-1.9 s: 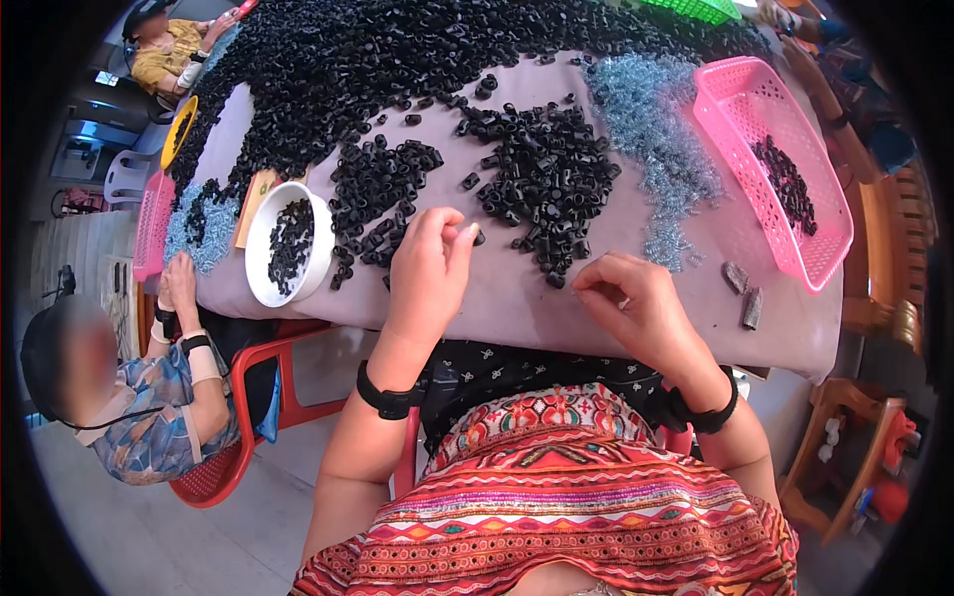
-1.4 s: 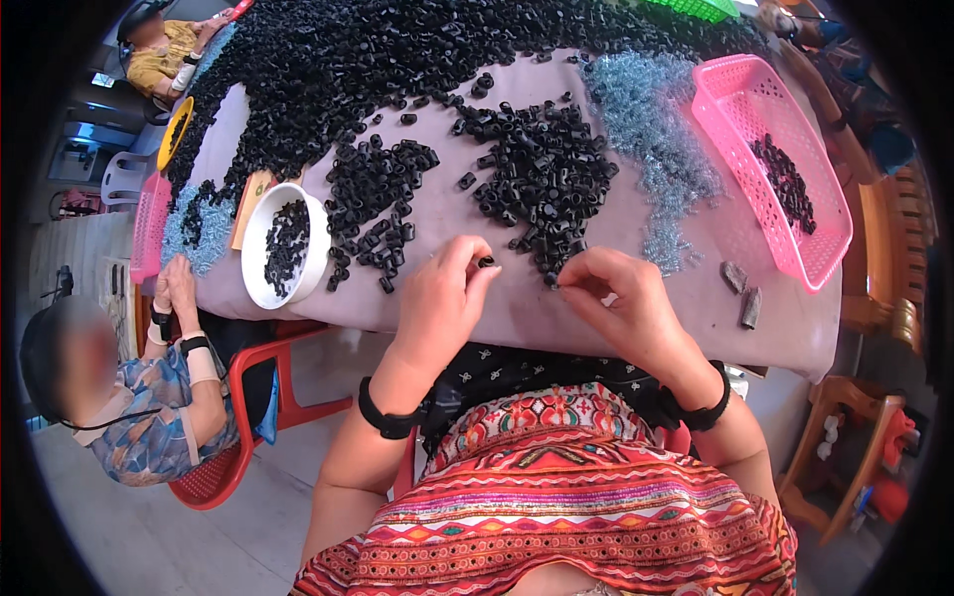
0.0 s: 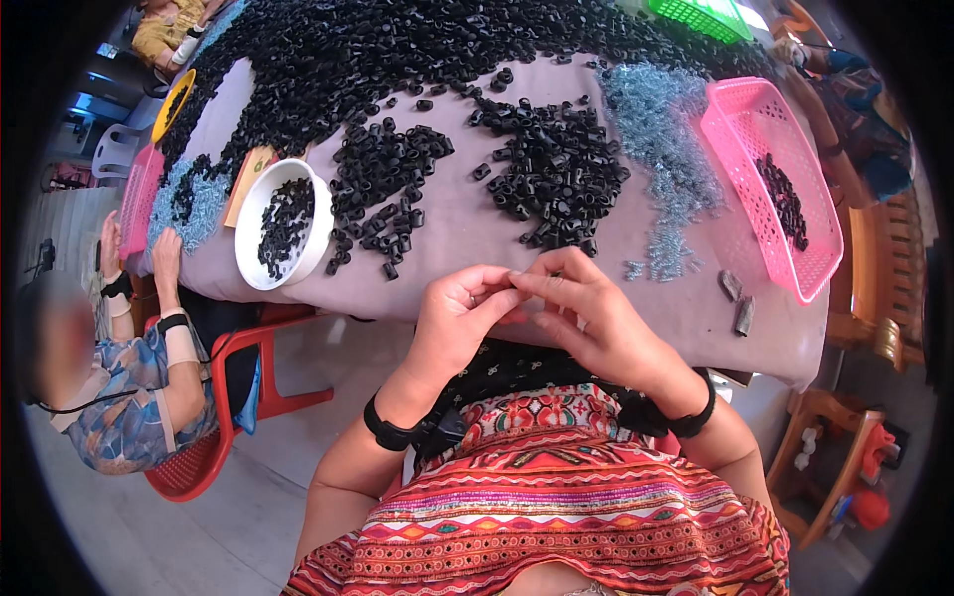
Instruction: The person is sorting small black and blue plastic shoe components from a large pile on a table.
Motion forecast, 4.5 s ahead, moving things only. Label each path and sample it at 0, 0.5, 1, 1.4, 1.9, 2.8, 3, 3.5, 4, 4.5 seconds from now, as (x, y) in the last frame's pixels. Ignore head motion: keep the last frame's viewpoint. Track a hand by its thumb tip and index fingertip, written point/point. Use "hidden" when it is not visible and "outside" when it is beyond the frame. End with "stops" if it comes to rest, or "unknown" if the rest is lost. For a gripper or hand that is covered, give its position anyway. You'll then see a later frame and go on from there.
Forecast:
small black plastic piece: hidden (502, 277) (524, 281) (530, 287) (536, 288) (537, 270) (544, 271) hidden hidden hidden
left hand: (514, 289)/(522, 277) (498, 288)/(504, 271) (520, 293)/(522, 278) (526, 299)/(532, 283) (534, 298)/(538, 285) (526, 278)/(540, 267) (535, 280)/(549, 272) (552, 305)/(561, 312) (515, 237)/(534, 218) (509, 242)/(514, 224)
right hand: (547, 311)/(524, 277) (537, 249)/(524, 234) (550, 276)/(544, 263) (551, 292)/(543, 277) (555, 283)/(541, 266) (541, 297)/(535, 246) (529, 299)/(547, 257) (541, 328)/(568, 306) (770, 189)/(783, 168) (635, 264)/(641, 259)

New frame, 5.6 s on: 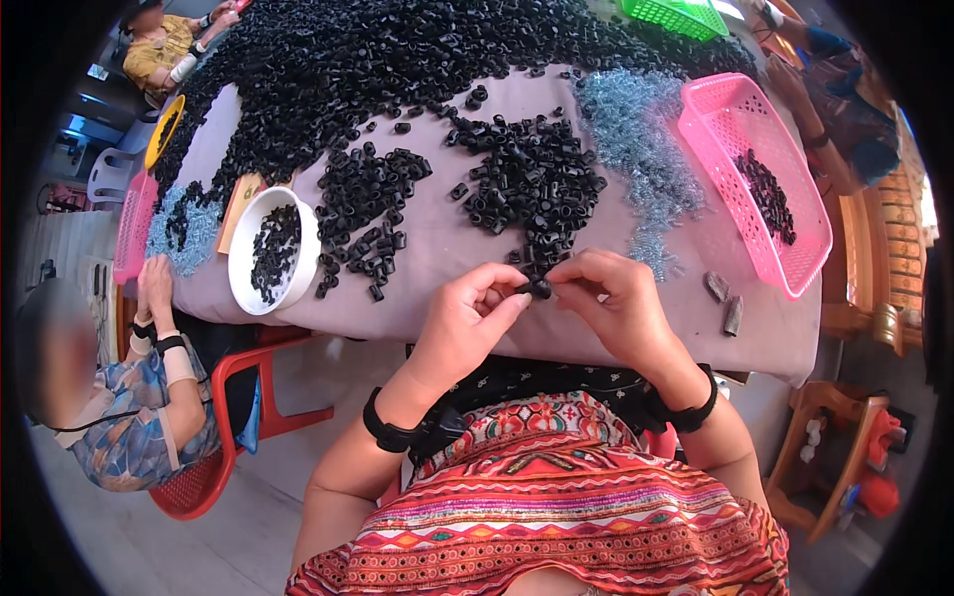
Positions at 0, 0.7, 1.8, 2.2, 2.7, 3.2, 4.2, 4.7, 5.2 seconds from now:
small black plastic piece: (526, 288) (506, 283) (526, 325) (512, 314) (494, 300) (492, 291) (518, 288) (521, 286) (603, 261)
black plastic cap: hidden hidden hidden hidden (513, 257) (502, 280) (520, 286) (526, 288) hidden
left hand: (524, 300)/(526, 282) (502, 293)/(509, 277) (524, 334)/(531, 320) (513, 351)/(526, 339) (491, 314)/(497, 302) (487, 302)/(492, 289) (511, 295)/(519, 289) (514, 292)/(526, 291) (516, 288)/(525, 291)
right hand: (566, 286)/(560, 277) (620, 257)/(612, 240) (548, 326)/(535, 299) (524, 347)/(518, 325) (534, 260)/(525, 247) (519, 283)/(507, 274) (532, 301)/(521, 270) (513, 305)/(535, 283) (587, 280)/(603, 250)

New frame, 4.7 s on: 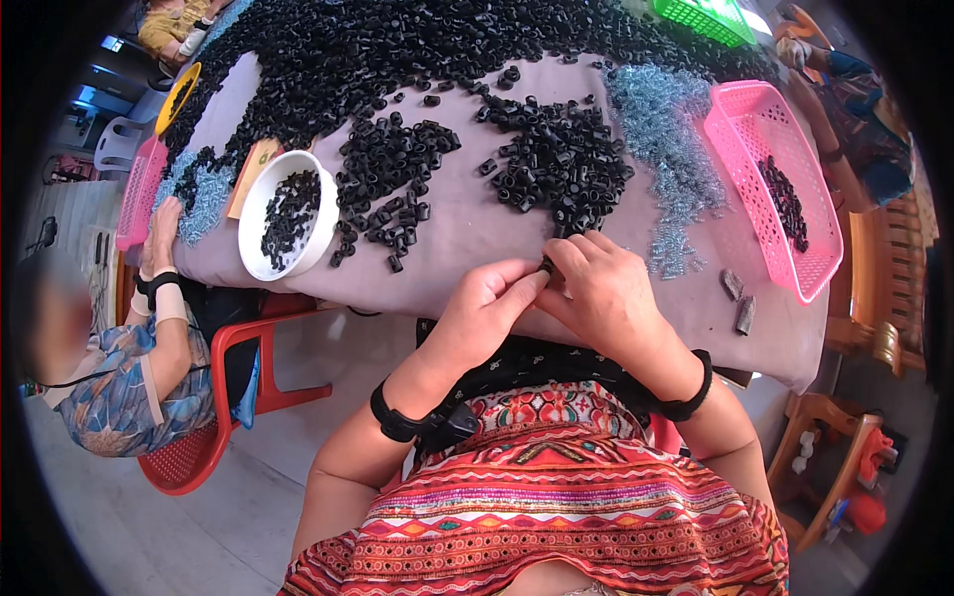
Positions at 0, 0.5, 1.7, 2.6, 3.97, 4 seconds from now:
small black plastic piece: (546, 267) (628, 248) hidden hidden hidden hidden
small black plastic piece: hidden hidden (549, 282) hidden (509, 256) (509, 258)
left hand: (538, 272)/(550, 272) (540, 267)/(547, 272) (545, 291)/(552, 272) (547, 335)/(563, 320) (502, 267)/(507, 255) (505, 268)/(510, 255)
right hand: (535, 286)/(559, 264) (611, 265)/(628, 238) (571, 290)/(574, 274) (563, 333)/(566, 312) outside outside

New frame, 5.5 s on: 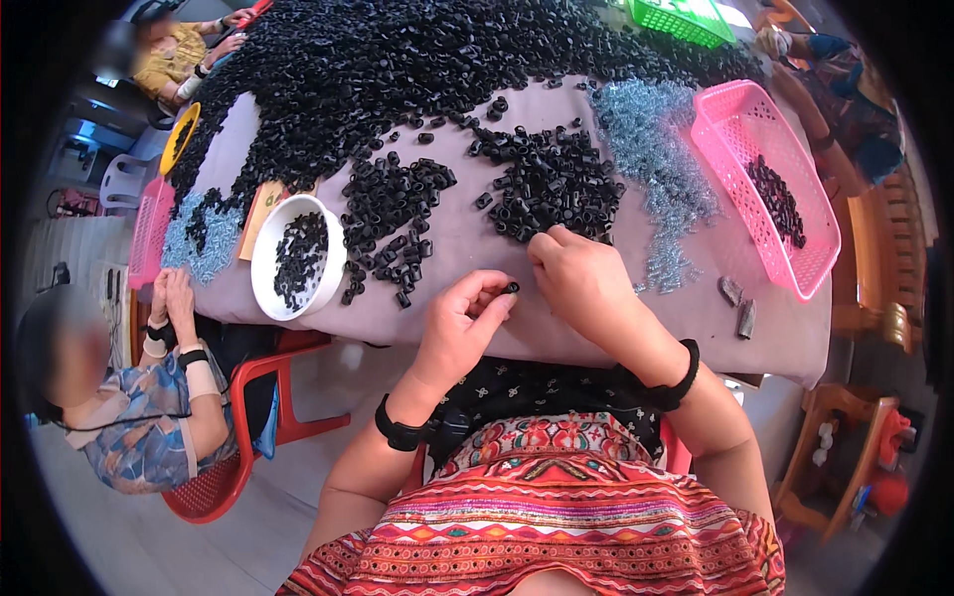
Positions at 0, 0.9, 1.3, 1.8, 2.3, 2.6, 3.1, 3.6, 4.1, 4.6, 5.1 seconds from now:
small black plastic piece: (511, 288) (560, 319) (555, 308) (569, 315) (633, 276) hidden hidden hidden hidden hidden hidden
small black plastic piece: hidden hidden hidden hidden hidden hidden (542, 266) (520, 292) (516, 292) (523, 291) (542, 300)
left hand: (507, 298)/(511, 286) (552, 330)/(561, 321) (542, 311)/(557, 305) (559, 314)/(573, 324) (554, 299)/(561, 297) (566, 280)/(566, 263) (545, 276)/(544, 264) (520, 298)/(526, 280) (519, 299)/(521, 281) (517, 300)/(522, 276) (535, 302)/(547, 284)
right hand: (547, 271)/(547, 260) (573, 317)/(564, 308) (569, 319)/(566, 293) (556, 335)/(584, 313) (623, 294)/(638, 271) (763, 188)/(780, 177) (638, 277)/(640, 270) (657, 264)/(652, 248) (631, 262)/(631, 250) (618, 266)/(624, 256) (578, 315)/(577, 309)

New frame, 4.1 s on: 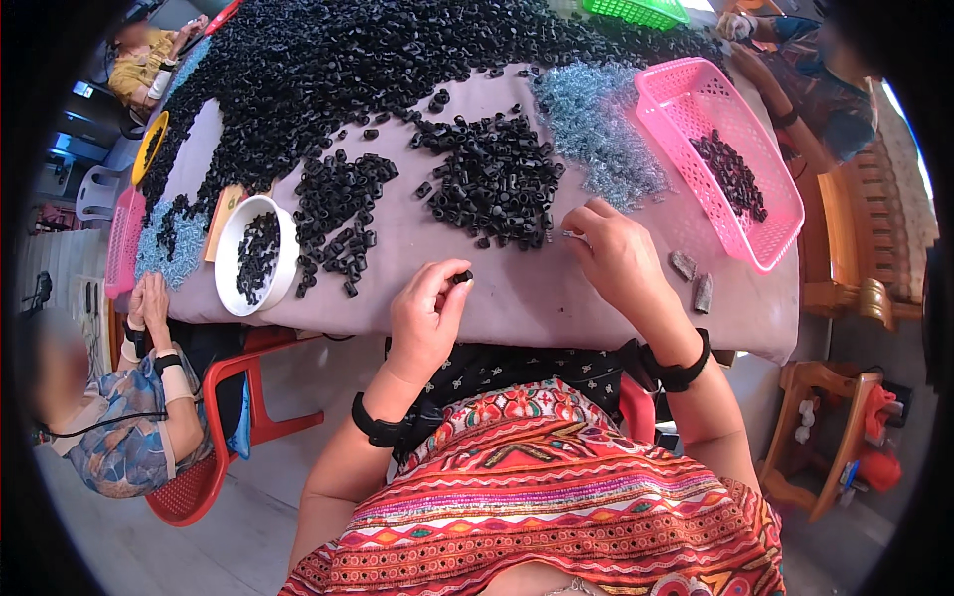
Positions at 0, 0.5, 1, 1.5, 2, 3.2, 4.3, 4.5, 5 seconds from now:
small black plastic piece: (461, 277) (467, 276) (483, 282) (491, 299) (479, 287) (485, 292) (497, 271) hidden hidden
left hand: (464, 283)/(464, 266) (462, 284)/(466, 261) (477, 284)/(488, 267) (482, 306)/(488, 293) (478, 297)/(482, 287) (483, 302)/(491, 285) (488, 277)/(503, 281) (498, 283)/(506, 304) (445, 230)/(442, 197)
right hand: (574, 242)/(574, 230) (561, 246)/(566, 236) (520, 296)/(519, 290) (508, 299)/(508, 290) (502, 268)/(495, 260) (502, 287)/(493, 275) (488, 293)/(509, 270) (490, 307)/(511, 281) (710, 172)/(727, 140)

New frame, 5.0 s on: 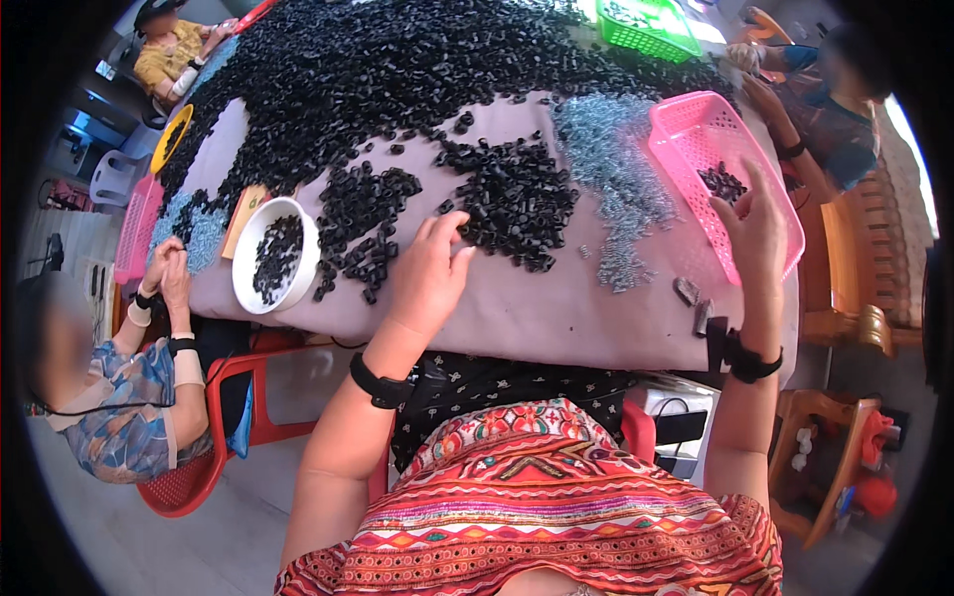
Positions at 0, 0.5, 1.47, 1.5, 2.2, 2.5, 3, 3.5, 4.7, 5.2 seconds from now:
small black plastic piece: hidden (457, 263) (465, 266) (465, 266) (474, 298) (471, 292) (461, 287) (457, 289) (480, 297) (508, 306)
left hand: (466, 246)/(464, 214) (465, 263)/(463, 257) (470, 271)/(468, 258) (470, 273)/(468, 259) (475, 280)/(468, 267) (481, 297)/(480, 274) (470, 292)/(471, 274) (465, 295)/(467, 279) (474, 302)/(479, 290) (503, 315)/(504, 297)
right hand: (718, 202)/(735, 171) (588, 255)/(596, 248) (605, 248)/(604, 240) (605, 247)/(604, 239) (618, 252)/(616, 235) (605, 251)/(603, 241) (617, 251)/(621, 247) (619, 252)/(620, 248) (588, 271)/(593, 267) (527, 309)/(521, 299)

